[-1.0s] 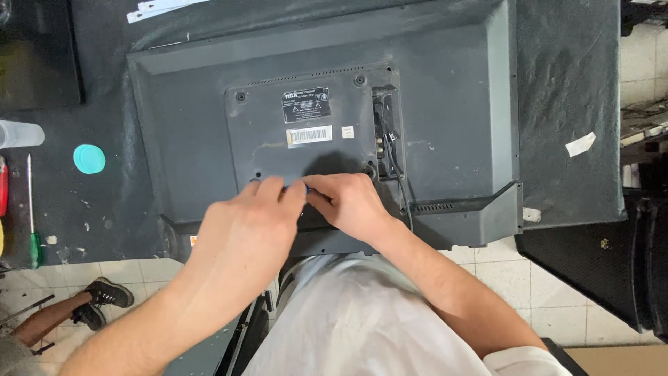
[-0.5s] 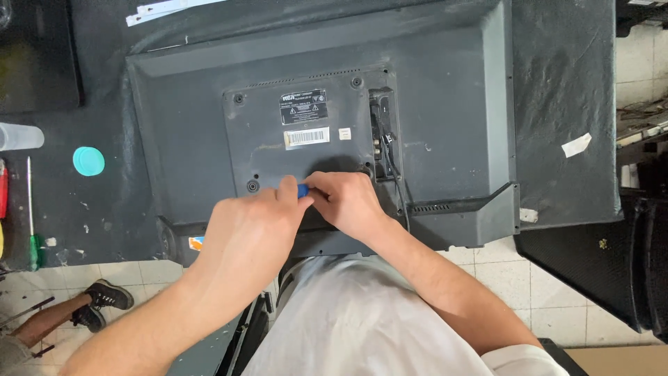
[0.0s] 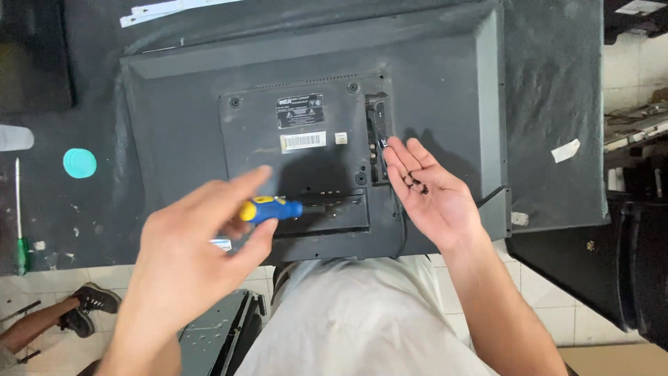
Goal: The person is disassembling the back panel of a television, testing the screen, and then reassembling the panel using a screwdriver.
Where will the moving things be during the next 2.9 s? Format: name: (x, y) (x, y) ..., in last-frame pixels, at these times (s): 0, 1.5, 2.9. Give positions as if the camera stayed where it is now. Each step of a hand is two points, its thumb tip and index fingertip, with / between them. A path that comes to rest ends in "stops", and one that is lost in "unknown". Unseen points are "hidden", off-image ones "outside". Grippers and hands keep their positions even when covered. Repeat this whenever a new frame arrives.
blue and yellow screwdriver: (278, 210) (323, 184) hidden
bunch of small black screws: (417, 184) (400, 211) hidden
left hand: (269, 220)/(274, 181) (317, 190)/(313, 165) (363, 192)/(350, 199)
right hand: (413, 171)/(408, 146) (420, 162)/(371, 175) (389, 192)/(362, 181)

